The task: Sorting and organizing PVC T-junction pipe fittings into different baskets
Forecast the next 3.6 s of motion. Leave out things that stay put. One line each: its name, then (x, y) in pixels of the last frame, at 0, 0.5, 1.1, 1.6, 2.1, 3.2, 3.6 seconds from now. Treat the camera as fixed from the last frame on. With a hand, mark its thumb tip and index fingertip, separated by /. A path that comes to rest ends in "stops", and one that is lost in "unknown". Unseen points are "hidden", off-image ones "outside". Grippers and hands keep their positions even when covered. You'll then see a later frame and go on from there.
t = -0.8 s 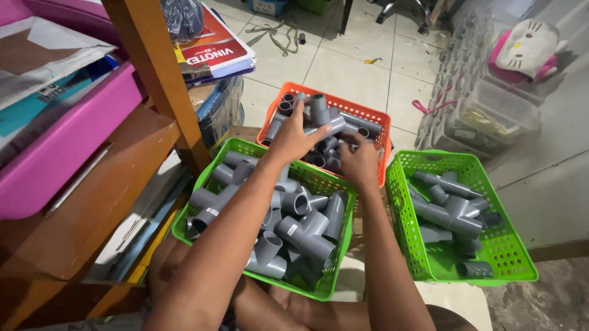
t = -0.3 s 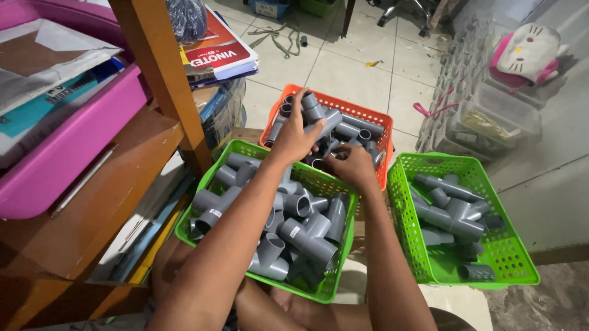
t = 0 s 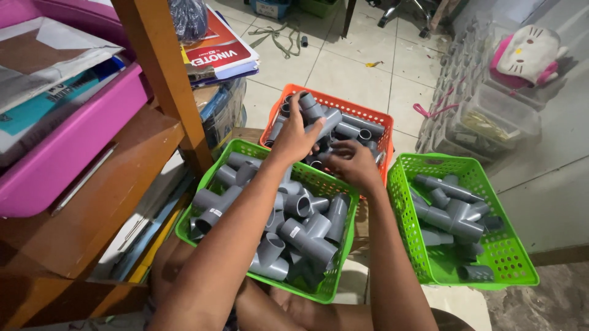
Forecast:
gray PVC T-fitting: (318, 118) (325, 130) (326, 128) (330, 134) (330, 131) (325, 137) (337, 131)
left hand: (322, 122)/(305, 92) (332, 132)/(323, 101) (327, 121)/(316, 97) (329, 131)/(322, 103) (325, 125)/(316, 98) (321, 120)/(325, 100) (303, 94)/(321, 97)
right hand: (327, 157)/(330, 145) (367, 134)/(358, 137) (372, 130)/(363, 133) (382, 134)/(378, 132) (375, 132)/(372, 126) (343, 131)/(335, 126) (363, 132)/(360, 131)

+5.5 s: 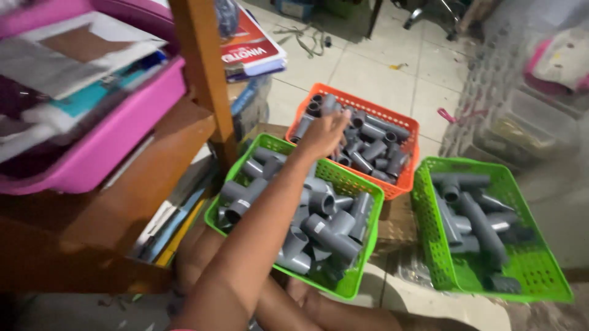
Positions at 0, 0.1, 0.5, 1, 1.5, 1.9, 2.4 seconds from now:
gray PVC T-fitting with white label: (333, 235) (333, 235) (329, 236) (389, 137) (351, 125) (349, 121) (349, 115)
left hand: (353, 114)/(350, 131) (351, 116)/(348, 134) (345, 114)/(346, 132) (343, 106)/(342, 141) (353, 121)/(333, 105) (353, 118)/(336, 108) (356, 122)/(342, 100)

